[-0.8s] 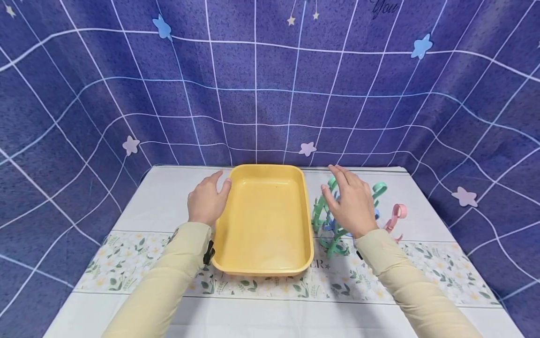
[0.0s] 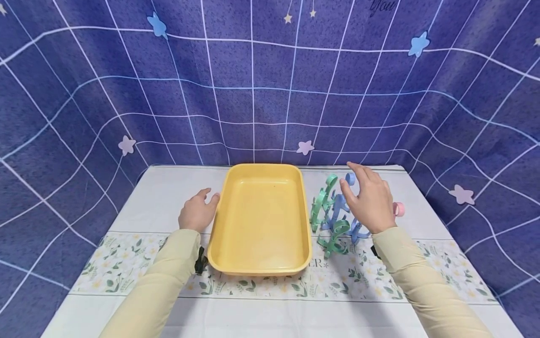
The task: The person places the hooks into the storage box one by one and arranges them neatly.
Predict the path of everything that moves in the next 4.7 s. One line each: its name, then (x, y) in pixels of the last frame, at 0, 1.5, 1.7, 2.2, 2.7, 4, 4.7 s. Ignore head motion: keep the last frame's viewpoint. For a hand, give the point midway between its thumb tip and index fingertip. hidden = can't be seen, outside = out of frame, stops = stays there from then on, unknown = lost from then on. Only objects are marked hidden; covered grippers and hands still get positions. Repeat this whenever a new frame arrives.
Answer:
pink plastic hook: (398, 210) (398, 210) (398, 210) (398, 210) (398, 210) (386, 219) (379, 198)
left hand: (207, 191) (211, 215) (211, 217) stops
right hand: (340, 171) (383, 178) (384, 184) (387, 196) (386, 199) (394, 202) (400, 181)

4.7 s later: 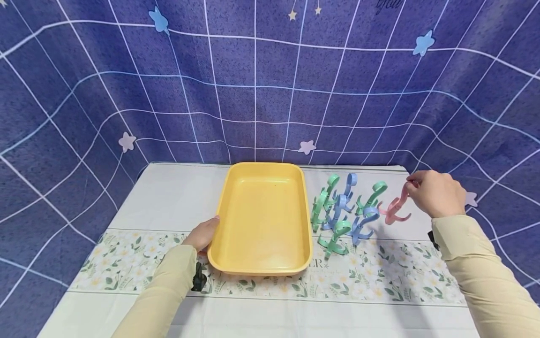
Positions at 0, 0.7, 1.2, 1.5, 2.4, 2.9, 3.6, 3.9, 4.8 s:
pink plastic hook: (397, 205) (391, 191) (374, 182) (361, 181) (326, 180) (309, 183) (287, 187) (279, 189) (262, 194)
right hand: (403, 183) (399, 165) (381, 155) (369, 152) (330, 151) (310, 154) (286, 160) (278, 164) (259, 171)

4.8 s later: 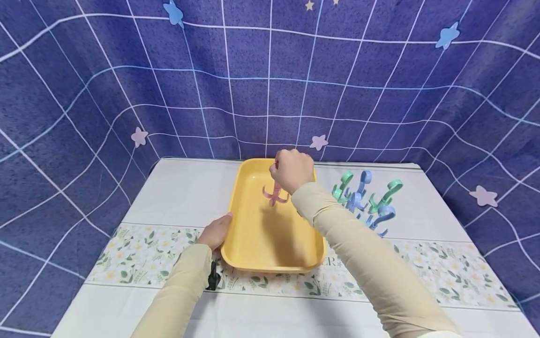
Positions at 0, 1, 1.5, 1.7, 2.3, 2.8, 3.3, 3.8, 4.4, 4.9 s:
pink plastic hook: (276, 192) (261, 196) (256, 198) (255, 199) (250, 199) (251, 198) (253, 196) (255, 191) stops
right hand: (273, 168) (256, 176) (255, 176) (251, 177) (244, 175) (243, 175) (247, 170) (248, 167) (256, 167) (265, 168)

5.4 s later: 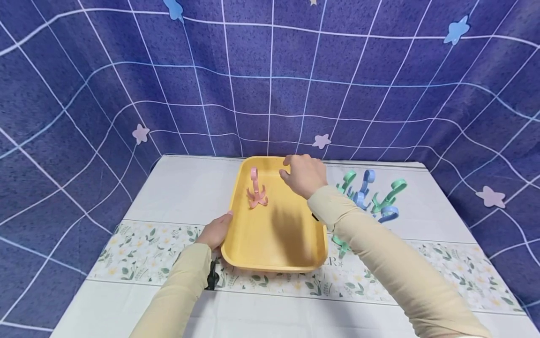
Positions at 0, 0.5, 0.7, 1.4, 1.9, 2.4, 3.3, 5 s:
right hand: (277, 167) (286, 168) (289, 169) (307, 166) (323, 165) (337, 170) (355, 189) (348, 221)

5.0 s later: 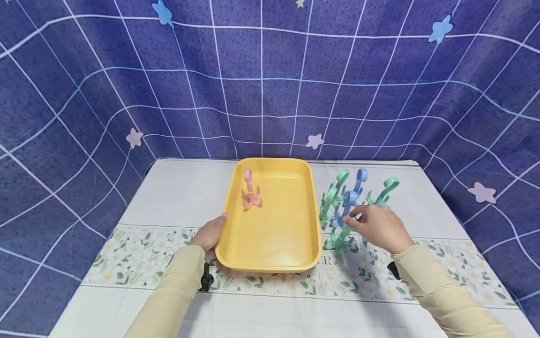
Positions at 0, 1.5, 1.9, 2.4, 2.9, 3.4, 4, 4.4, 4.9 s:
green plastic hook: (343, 238) (341, 237) (342, 236) (342, 236) (343, 237) (343, 236) (343, 232) (339, 227) (330, 217)
right hand: (340, 220) (343, 222) (343, 222) (343, 221) (343, 222) (343, 220) (342, 216) (338, 209) (330, 200)

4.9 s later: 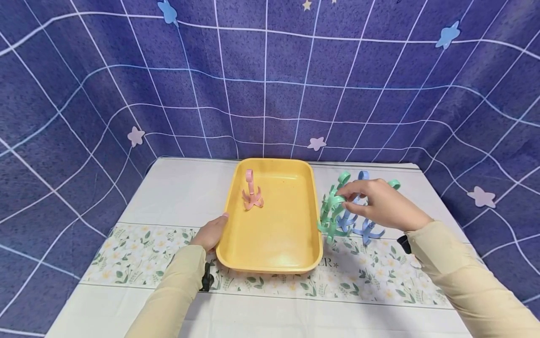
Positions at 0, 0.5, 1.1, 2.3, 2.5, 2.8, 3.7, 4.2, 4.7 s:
green plastic hook: (333, 218) (324, 208) (310, 201) (287, 194) (285, 193) (284, 192) (275, 193) stops
right hand: (333, 201) (323, 192) (309, 185) (286, 179) (285, 178) (282, 177) (272, 179) stops

